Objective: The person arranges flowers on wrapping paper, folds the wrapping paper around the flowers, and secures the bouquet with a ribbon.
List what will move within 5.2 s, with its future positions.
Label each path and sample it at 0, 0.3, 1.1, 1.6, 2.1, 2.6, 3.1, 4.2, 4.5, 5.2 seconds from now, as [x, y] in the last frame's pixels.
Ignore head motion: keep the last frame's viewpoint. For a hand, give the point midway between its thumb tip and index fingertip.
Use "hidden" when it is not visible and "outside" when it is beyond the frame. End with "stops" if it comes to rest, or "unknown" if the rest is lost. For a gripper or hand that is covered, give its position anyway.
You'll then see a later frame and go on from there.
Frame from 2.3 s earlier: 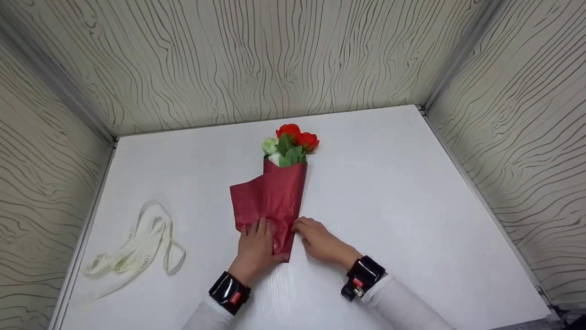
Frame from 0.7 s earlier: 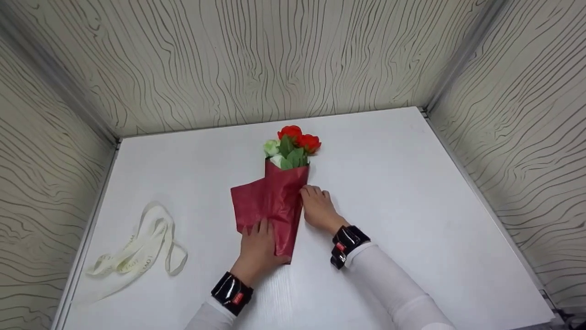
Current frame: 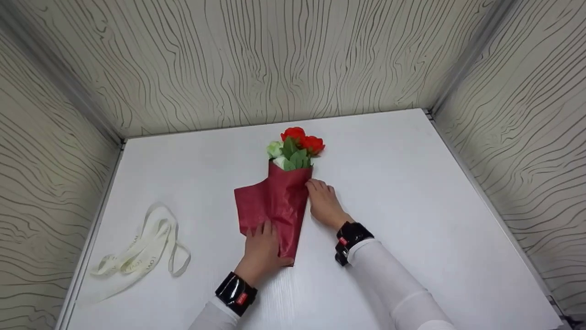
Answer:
right hand: [317, 199] [318, 194] [318, 189] [319, 189] [314, 210] [309, 236] [306, 257] [310, 206] [309, 232] [310, 230]

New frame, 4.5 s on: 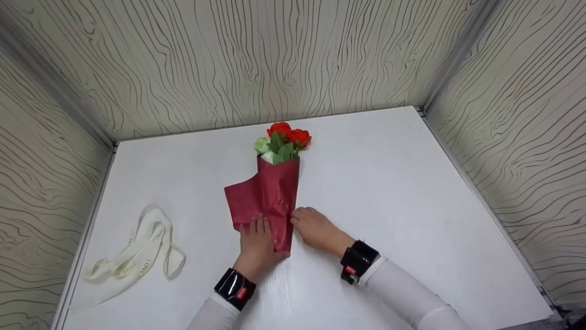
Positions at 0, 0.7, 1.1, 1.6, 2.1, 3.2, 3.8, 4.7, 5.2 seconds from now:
flower bouquet wrapped in red paper: [275, 188] [275, 188] [274, 189] [277, 197] [275, 197] [291, 181] [336, 164] [344, 155] [349, 149]
left hand: [284, 243] [284, 243] [284, 245] [286, 256] [286, 256] [293, 241] stops
right hand: [303, 231] [305, 229] [304, 213] [309, 207] [309, 200] [300, 226] [332, 204] [327, 198] [332, 188]

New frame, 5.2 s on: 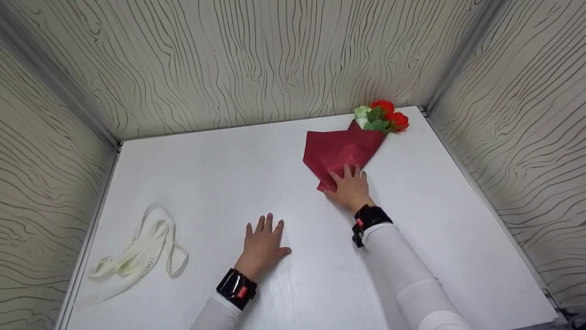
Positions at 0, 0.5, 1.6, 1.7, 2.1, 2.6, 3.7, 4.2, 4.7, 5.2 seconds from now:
cream ribbon: [146, 251] [146, 251] [146, 251] [145, 250] [162, 246] [232, 219] [271, 216] [272, 215] [280, 205] [284, 187]
left hand: [293, 243] [291, 242] [195, 240] [184, 247] [211, 245] [281, 224] [270, 209] [270, 211] [273, 207] [246, 197]
right hand: [334, 189] [333, 189] [331, 195] [332, 195] [330, 200] [299, 215] [295, 206] [297, 207] [305, 197] [342, 198]

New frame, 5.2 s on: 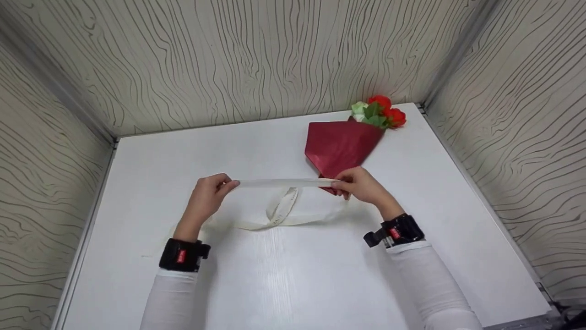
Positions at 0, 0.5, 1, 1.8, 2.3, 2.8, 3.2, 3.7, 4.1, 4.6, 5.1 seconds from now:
cream ribbon: [282, 183] [282, 176] [277, 169] [283, 183] [288, 206] [288, 213] [289, 212] stops
left hand: [243, 193] [187, 188] [135, 195] [134, 214] [158, 231] [164, 236] [170, 236] [178, 225] [236, 222] [277, 227] [278, 231]
right hand: [339, 193] [386, 175] [428, 155] [449, 168] [432, 194] [429, 199] [436, 195] [424, 183] [376, 183] [354, 186] [344, 189]

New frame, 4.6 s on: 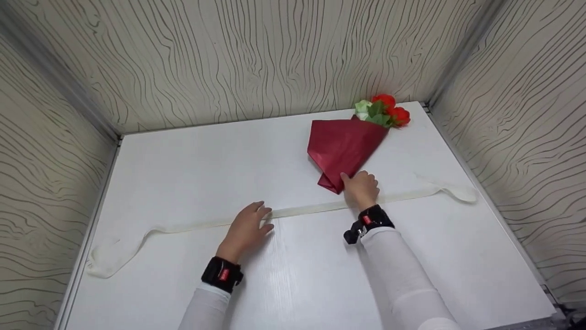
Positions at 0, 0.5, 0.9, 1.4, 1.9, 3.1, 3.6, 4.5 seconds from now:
flower bouquet wrapped in red paper: [354, 142] [348, 146] [335, 148] [321, 151] [319, 149] [312, 153] [311, 152] [287, 149]
left hand: [279, 226] [280, 229] [300, 212] [307, 203] unknown
right hand: [356, 185] [346, 188] [337, 192] [326, 195] [324, 189] [317, 191] [315, 195] [302, 206]

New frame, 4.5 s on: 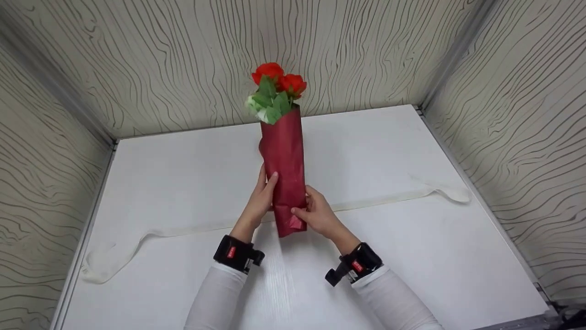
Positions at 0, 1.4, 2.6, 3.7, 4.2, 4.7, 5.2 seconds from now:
flower bouquet wrapped in red paper: [283, 151] [272, 161] [280, 189] stops
cream ribbon: [266, 218] [266, 218] [266, 218] [266, 218] [266, 218] [266, 218] [285, 209]
left hand: [279, 174] [283, 187] [279, 206] [288, 228] [251, 224] [179, 242] [172, 244]
right hand: [298, 208] [299, 213] [299, 221] [302, 229] [338, 210] [402, 200] [414, 203]

